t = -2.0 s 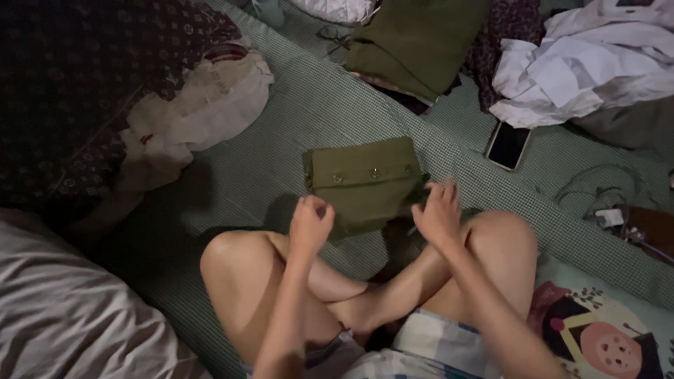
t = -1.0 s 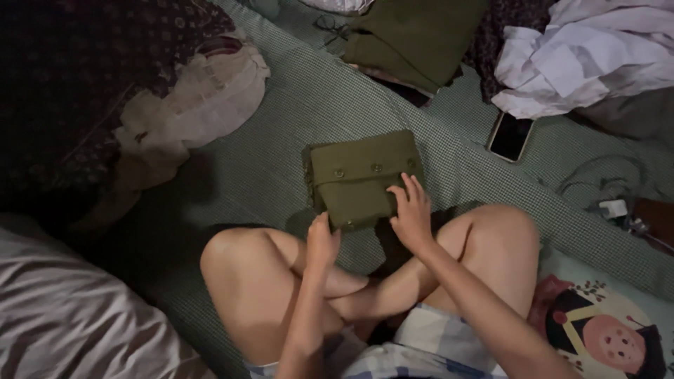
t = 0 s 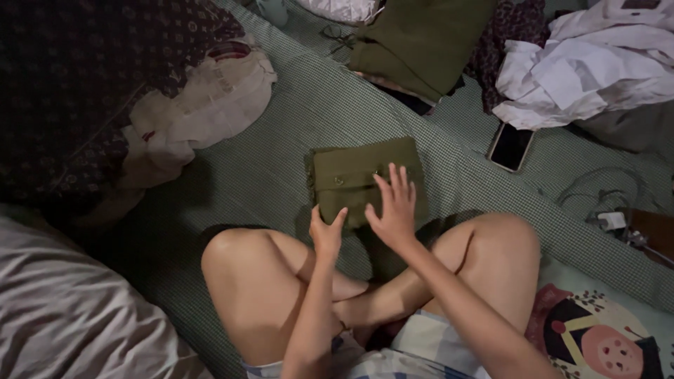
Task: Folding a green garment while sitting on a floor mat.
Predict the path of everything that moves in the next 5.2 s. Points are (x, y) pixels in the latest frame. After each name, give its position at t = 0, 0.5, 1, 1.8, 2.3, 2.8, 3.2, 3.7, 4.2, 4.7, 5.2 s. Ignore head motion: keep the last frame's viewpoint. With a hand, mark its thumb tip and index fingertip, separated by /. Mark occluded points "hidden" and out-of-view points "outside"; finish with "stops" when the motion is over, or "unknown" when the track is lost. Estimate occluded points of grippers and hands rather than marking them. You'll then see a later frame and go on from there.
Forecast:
olive green buttoned top: (366, 182) (365, 179) (366, 184) (367, 171) (366, 201) (364, 202) (365, 202) (369, 202) (369, 199) (368, 195) (371, 192)
left hand: (345, 209)/(322, 201) (351, 214)/(347, 182) (357, 207)/(345, 179) (303, 175)/(327, 157) (307, 159)/(329, 165) (317, 173)/(314, 168) (320, 165)/(316, 154) (345, 152)/(331, 134) (400, 153)/(392, 148) (344, 147)/(326, 134) (354, 185)/(342, 180)
right hand: (370, 204)/(378, 175) (372, 185)/(374, 162) (401, 167)/(406, 175) (369, 217)/(343, 201) (366, 265)/(354, 249) (408, 163)/(417, 155) (408, 167)/(413, 155) (416, 159)/(418, 146) (413, 153)/(406, 149) (421, 170)/(423, 167) (388, 189)/(390, 185)

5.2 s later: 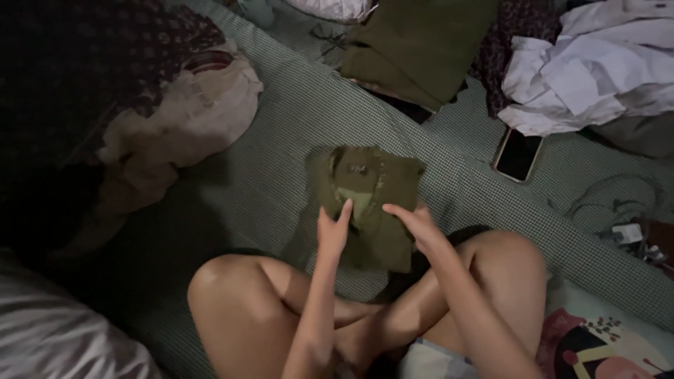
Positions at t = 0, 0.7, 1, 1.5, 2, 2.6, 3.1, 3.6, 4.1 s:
olive green buttoned top: (366, 208) (341, 179) (339, 175) (339, 172) (321, 161) (355, 174) (355, 174) (350, 172) (345, 171)
left hand: (348, 199)/(336, 192) (263, 176)/(291, 175) (293, 185)/(304, 182) (297, 195)/(292, 190) (261, 168)/(261, 178) (247, 177)/(239, 180) (246, 186)/(235, 185) (240, 184)/(229, 182) (237, 182)/(228, 180)
right hand: (385, 204)/(388, 197) (329, 222)/(323, 179) (292, 198)/(312, 162) (299, 182)/(309, 142) (377, 136)/(381, 103) (466, 182)/(465, 161) (423, 199)/(447, 155) (381, 197)/(407, 154) (407, 177)/(412, 158)

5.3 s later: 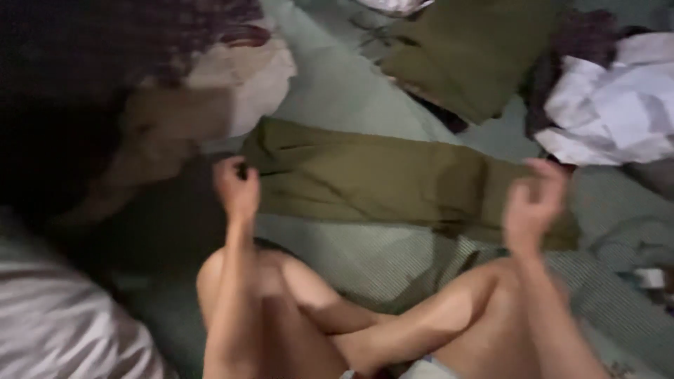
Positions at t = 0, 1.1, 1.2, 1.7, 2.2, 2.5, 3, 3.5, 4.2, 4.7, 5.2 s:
olive green buttoned top: (405, 181) (392, 161) (389, 161) (399, 172) (402, 191) (406, 193) (413, 188) (415, 176) (387, 153) (387, 145) (384, 143)
left hand: (250, 169)/(240, 160) (244, 193)/(249, 184) (250, 189)/(248, 182) (268, 184)/(256, 174) (300, 164)/(284, 170) (297, 167)/(284, 172) (287, 130)/(292, 137) (298, 143)/(299, 132) (225, 195)/(229, 177) (228, 197)/(238, 179) (227, 176)/(222, 176)
right hand: (517, 186)/(526, 168) (265, 162)/(265, 151) (266, 158)/(267, 147) (393, 159)/(399, 143) (476, 222)/(495, 196) (481, 235)/(490, 193) (580, 206)/(571, 186) (547, 165)/(554, 158) (343, 162)/(340, 150) (301, 130)/(309, 133) (317, 109)/(329, 122)

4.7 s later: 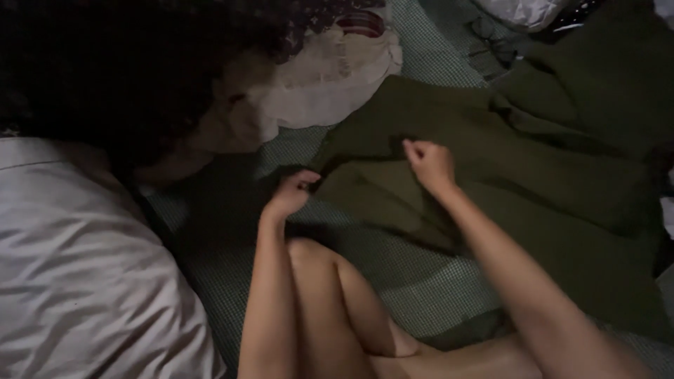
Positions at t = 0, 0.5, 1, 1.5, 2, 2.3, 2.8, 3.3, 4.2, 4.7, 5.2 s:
olive green buttoned top: (490, 184) (488, 183) (487, 192) (488, 192) (493, 189) (486, 192) (485, 191) (477, 199) (516, 213) (507, 211) (504, 205)
left hand: (307, 192)/(319, 177) (314, 172)/(308, 172) (322, 191)/(312, 177) (323, 181)/(313, 175) (319, 184)/(314, 186) (320, 179)/(314, 178) (324, 181)/(315, 177) (316, 188)/(306, 181) (427, 186)/(404, 156) (427, 186)/(420, 166) (426, 176)/(422, 161)
right hand: (402, 147)/(407, 151) (424, 129)/(430, 144) (482, 198)/(493, 187) (497, 198)/(510, 193) (492, 206)/(509, 200) (505, 218)/(526, 205) (539, 216)/(560, 220) (634, 255)/(642, 270) (661, 290)/(668, 290) outside (669, 260)/outside

